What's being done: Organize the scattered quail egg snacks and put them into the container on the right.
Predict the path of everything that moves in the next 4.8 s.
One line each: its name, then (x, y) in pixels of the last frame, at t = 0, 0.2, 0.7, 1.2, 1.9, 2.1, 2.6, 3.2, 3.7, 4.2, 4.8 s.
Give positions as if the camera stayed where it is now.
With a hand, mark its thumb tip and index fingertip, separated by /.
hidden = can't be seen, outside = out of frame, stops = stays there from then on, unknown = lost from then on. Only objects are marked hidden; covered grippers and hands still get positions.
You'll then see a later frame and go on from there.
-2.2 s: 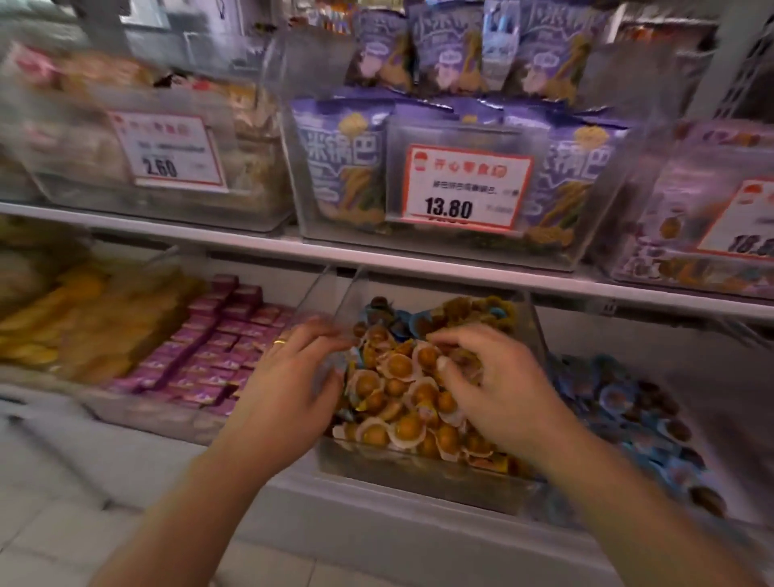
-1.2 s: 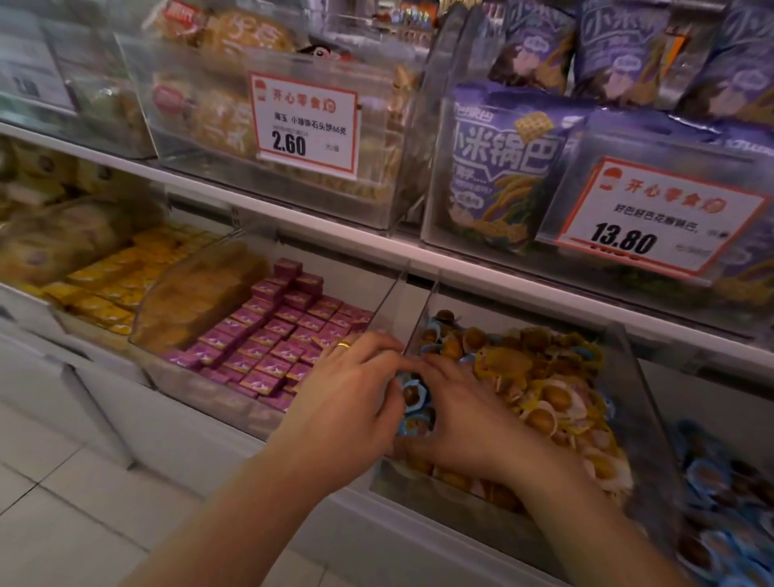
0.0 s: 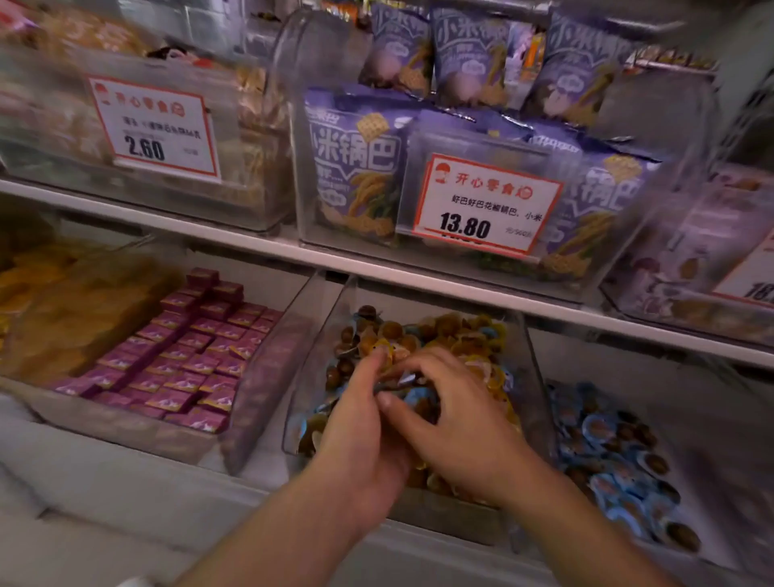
handful of blue quail egg packs: (404, 386) (346, 377) (270, 368) (270, 373) (293, 357) (349, 364) (442, 355) (618, 388) hidden hidden hidden
handful of blue quail egg packs: hidden hidden (332, 417) (329, 408) (393, 342) (431, 356) (459, 397) (620, 393) hidden hidden hidden
left hand: (391, 351)/(440, 364) (353, 344)/(369, 340) (278, 330)/(297, 331) (274, 347)/(294, 345) (308, 334)/(324, 338) (360, 341)/(375, 348) (444, 334)/(451, 319) (502, 374)/(512, 340) (377, 366)/(384, 352) (307, 393)/(324, 345) (306, 392)/(319, 335)
right hand: (376, 399)/(384, 378) (418, 348)/(399, 341) (368, 366)/(372, 373) (314, 420)/(319, 363) (391, 317)/(386, 323) (427, 330)/(413, 337) (455, 338)/(415, 337) (614, 352)/(590, 356) (633, 374)/(613, 361) (328, 400)/(340, 330) (354, 345)/(365, 321)

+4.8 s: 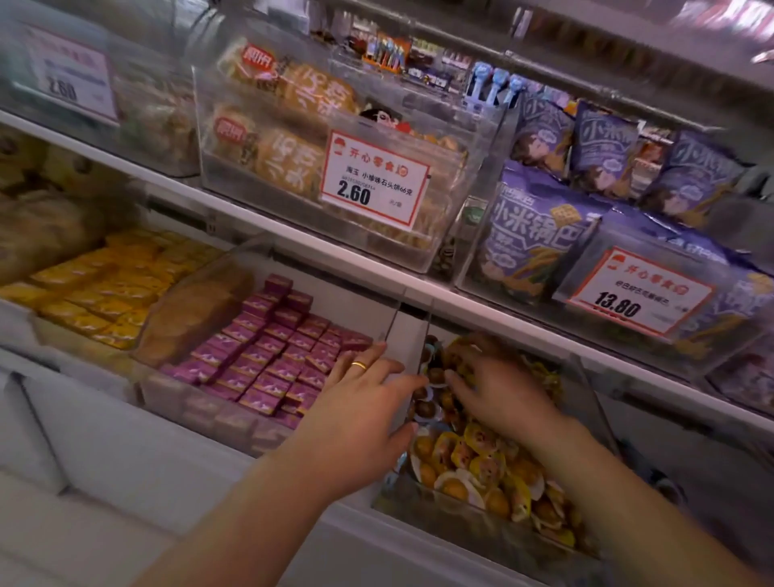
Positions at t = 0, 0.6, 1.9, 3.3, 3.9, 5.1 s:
handful of blue quail egg packs: (427, 405) (421, 414) (413, 383) (433, 402) (603, 464) hidden
left hand: (418, 418)/(430, 366) (420, 416)/(434, 367) (397, 360)/(409, 357) (420, 370)/(433, 369) (542, 386)/(559, 379) (503, 405)/(498, 393)
right hand: (441, 376)/(443, 353) (401, 423)/(397, 385) (441, 412)/(442, 360) (433, 356)/(443, 354) (568, 404)/(512, 399) (678, 422)/(661, 411)

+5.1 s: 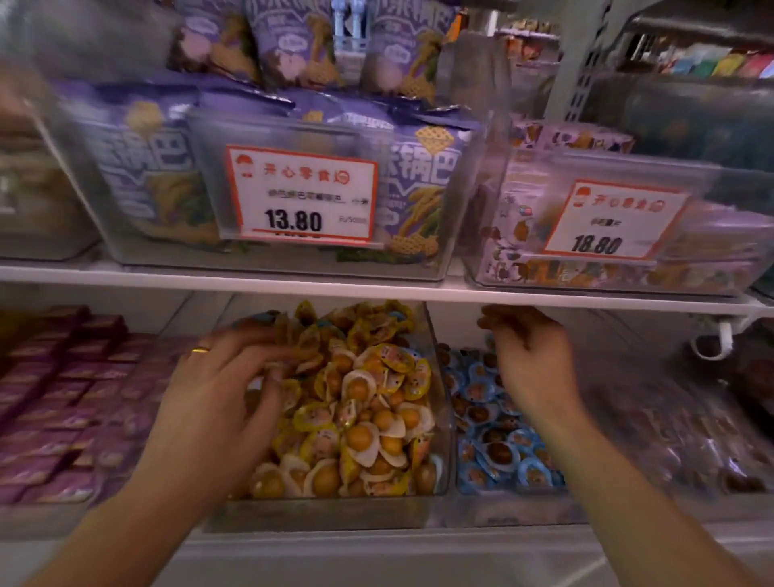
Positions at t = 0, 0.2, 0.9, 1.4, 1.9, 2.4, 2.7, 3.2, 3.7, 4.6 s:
blue quail egg pack: hidden hidden hidden (104, 353) (99, 357) (100, 358) (108, 357) (132, 353) (197, 352) (315, 350)
handful of blue quail egg packs: hidden hidden hidden (196, 467) (222, 432) (240, 435) (227, 423) (263, 393) (303, 358) (354, 372)
left hand: (278, 376)/(291, 360) (191, 393)/(216, 362) (182, 400)/(203, 370) (120, 352)/(108, 342) (121, 351)/(108, 343) (118, 351)/(109, 343) (128, 349)/(115, 340) (155, 347)/(136, 339) (213, 352)/(203, 330) (322, 351)/(322, 343)
right hand: (494, 320)/(478, 314) (325, 362)/(308, 351) (261, 377)/(271, 361) (219, 368)/(221, 383) (233, 448)/(218, 407) (232, 427)/(267, 393) (221, 433)/(236, 408) (212, 429)/(230, 420) (308, 334)/(299, 340) (352, 354)/(361, 315)

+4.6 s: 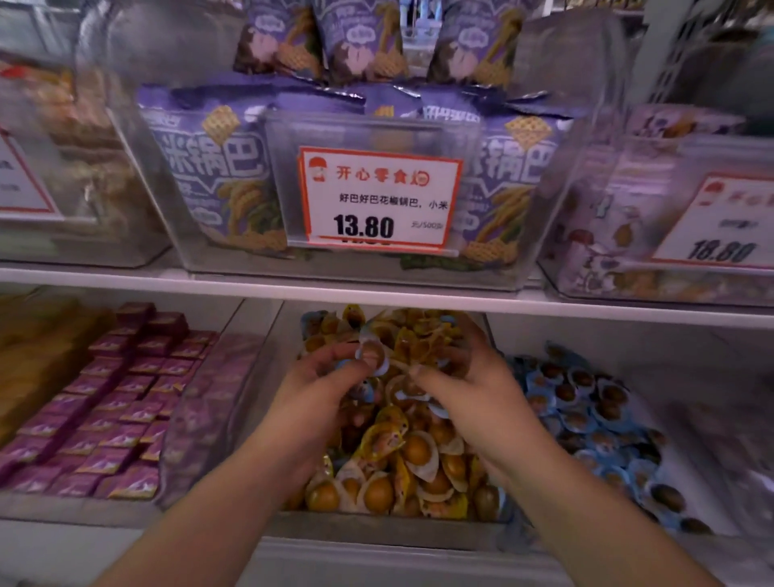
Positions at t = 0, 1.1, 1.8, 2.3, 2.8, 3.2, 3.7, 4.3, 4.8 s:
handful of blue quail egg packs: (415, 385) (588, 407) hidden hidden hidden hidden hidden hidden hidden
blue quail egg pack: hidden (407, 399) (496, 403) (557, 365) (530, 370) (536, 368) (578, 399) hidden hidden
blue quail egg pack: hidden hidden hidden hidden (435, 393) (414, 348) (560, 376) hidden hidden
left hand: (377, 359)/(376, 350) (416, 396)/(418, 370) (502, 433)/(505, 342) (445, 400)/(450, 377) (451, 408)/(445, 356) (438, 351)/(435, 331) (594, 384)/(562, 332) (437, 380)/(424, 377) (481, 364)/(461, 344)
right hand: (408, 363)/(418, 322) (564, 361)/(552, 350) (469, 400)/(460, 398) (545, 360)/(534, 356) (521, 366)/(511, 362) (527, 365)/(515, 359) (569, 373)/(548, 359) (494, 376)/(488, 339) (490, 392)/(473, 360)

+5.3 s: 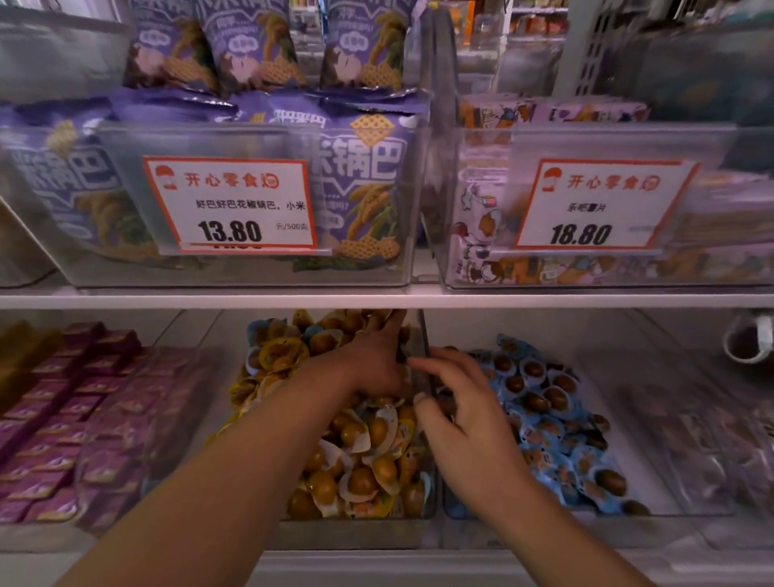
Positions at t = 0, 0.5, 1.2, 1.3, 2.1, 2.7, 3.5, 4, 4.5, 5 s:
blue quail egg pack: hidden hidden hidden hidden hidden (242, 363) (236, 347) (437, 403) hidden hidden
blue quail egg pack: hidden hidden hidden hidden (378, 403) (357, 402) (322, 352) (447, 370) hidden hidden
left hand: (417, 392)/(401, 305) (412, 361)/(372, 299) (411, 401)/(409, 374) (411, 402)/(410, 370) (285, 341)/(295, 335) (238, 353)/(254, 349) (224, 330)/(243, 330) (444, 407)/(445, 355) (386, 369)/(407, 351) (324, 414)/(324, 402)
right hand: (420, 390)/(405, 357) (419, 394)/(405, 360) (419, 391)/(403, 363) (420, 392)/(406, 362) (350, 383)/(333, 351) (313, 423)/(311, 403) (317, 362)/(307, 346) (448, 354)/(396, 356) (571, 314)/(557, 320) (409, 376)/(388, 371)

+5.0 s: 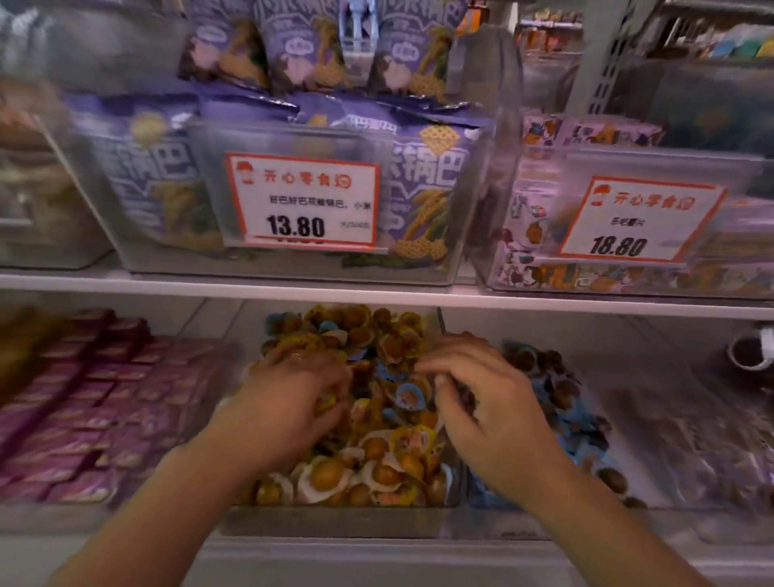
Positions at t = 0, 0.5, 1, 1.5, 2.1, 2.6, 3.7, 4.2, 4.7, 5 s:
pair of blue quail egg packs: (410, 395) (410, 395) (395, 410) (407, 369) (388, 385) (407, 389) hidden hidden hidden hidden
blue quail egg pack: hidden hidden hidden (334, 441) (325, 370) (431, 362) hidden hidden hidden hidden
small bunch of quail egg packs: hidden hidden hidden hidden hidden hidden hidden (360, 352) (393, 366) (390, 371)
left hand: (347, 407)/(345, 395) (370, 428)/(369, 411) (325, 401)/(327, 389) (329, 450)/(337, 419) (307, 356)/(309, 361) (342, 380)/(365, 368) (334, 435)/(329, 430) (334, 400)/(336, 370) (352, 393)/(343, 375) (350, 406)/(355, 386)
right hand: (438, 372)/(416, 367) (385, 423)/(388, 365) (387, 412)/(393, 403) (390, 351)/(385, 354) (368, 380)/(368, 379) (392, 353)/(384, 357) (295, 370)/(303, 336) (356, 372)/(343, 357) (366, 336)/(357, 337) (356, 344)/(354, 345)

